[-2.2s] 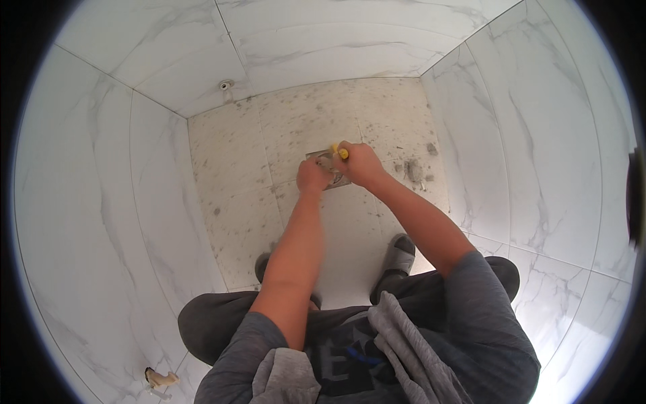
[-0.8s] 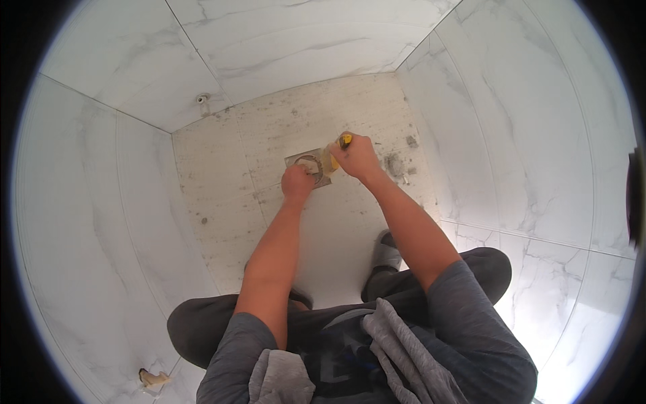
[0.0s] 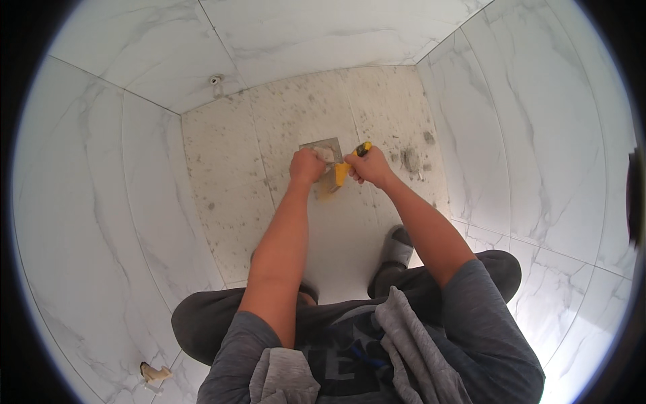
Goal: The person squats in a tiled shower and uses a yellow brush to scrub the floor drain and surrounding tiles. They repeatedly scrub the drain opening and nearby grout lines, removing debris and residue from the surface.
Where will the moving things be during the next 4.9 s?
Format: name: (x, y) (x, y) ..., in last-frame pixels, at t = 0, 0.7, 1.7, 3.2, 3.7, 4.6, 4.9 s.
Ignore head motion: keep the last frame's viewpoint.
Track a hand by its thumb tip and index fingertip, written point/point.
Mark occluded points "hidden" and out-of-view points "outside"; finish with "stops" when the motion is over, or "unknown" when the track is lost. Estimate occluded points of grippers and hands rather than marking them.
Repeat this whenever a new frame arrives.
yellow brush: (341, 172) (362, 139) (329, 122) (342, 160) (344, 134) (324, 136) (355, 135)
right hand: (348, 155)/(354, 164) (361, 143)/(365, 146) (334, 131)/(334, 125) (339, 146)/(345, 142) (341, 133)/(346, 131) (333, 141)/(333, 134) (344, 130)/(349, 124)

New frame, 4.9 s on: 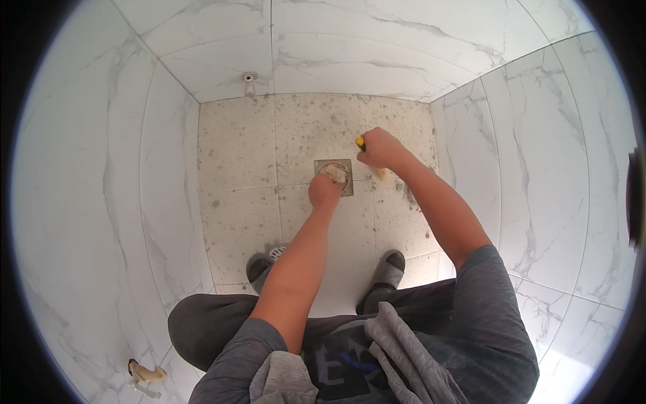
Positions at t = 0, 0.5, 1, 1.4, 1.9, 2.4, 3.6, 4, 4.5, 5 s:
yellow brush: (370, 160) (361, 166) (363, 175) (358, 189) (325, 182) (330, 191) (374, 144) (357, 188) (365, 180) (363, 183)
left hand: (336, 183)/(335, 181) (333, 183)/(333, 181) (330, 181)/(327, 179) (327, 165)/(322, 165) (315, 120)/(311, 123) (310, 126)/(307, 129) (333, 187)/(327, 171) (334, 185)/(330, 175) stops
right hand: (361, 153)/(366, 149) (356, 158)/(364, 158) (361, 164)/(372, 167) (352, 186)/(360, 185) (327, 192)/(330, 186) (336, 195)/(335, 189) (381, 170)/(373, 161) (365, 188)/(358, 182) (374, 183)/(364, 176) (374, 190)/(367, 183)

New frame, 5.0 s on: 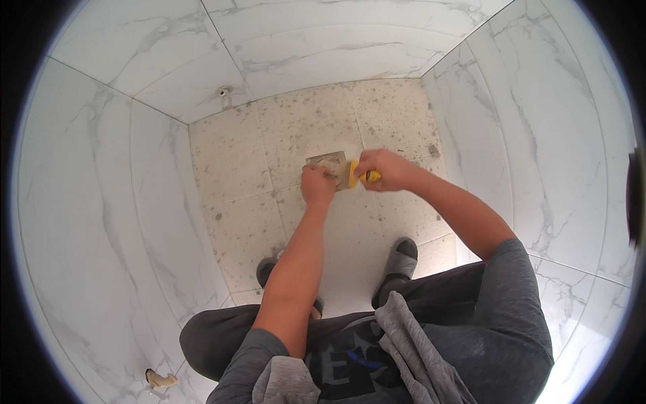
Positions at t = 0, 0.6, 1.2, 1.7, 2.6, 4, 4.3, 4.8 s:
yellow brush: (355, 175) (359, 154) (314, 145) (302, 161) (308, 152) (340, 162) (348, 145) (352, 182)
right hand: (369, 181)/(360, 174) (368, 170)/(361, 160) (322, 146)/(326, 138) (308, 156)/(313, 149) (313, 150)/(315, 146) (354, 170)/(345, 163) (358, 156)/(349, 149) (363, 179)/(352, 175)

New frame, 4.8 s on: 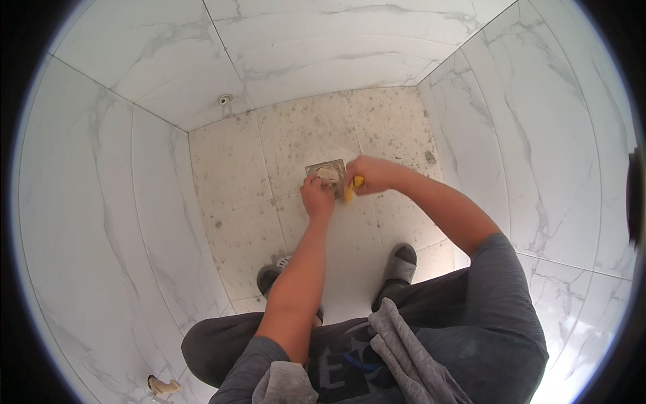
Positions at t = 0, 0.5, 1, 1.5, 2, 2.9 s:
yellow brush: (351, 189) (352, 158) (368, 126) (409, 132) (472, 146) (353, 141)
crumpled beige paper wad: (327, 175) (327, 176) (327, 175) (365, 99) (404, 146) hidden
left hand: (327, 187)/(326, 184) (327, 188)/(326, 184) (322, 179)/(320, 177) (352, 98)/(347, 98) (393, 153)/(393, 153) (131, 85)/(124, 64)
right hand: (361, 187)/(350, 182) (361, 166)/(353, 158) (371, 130)/(369, 120) (410, 136)/(411, 128) (469, 143)/(472, 135) (352, 145)/(354, 134)

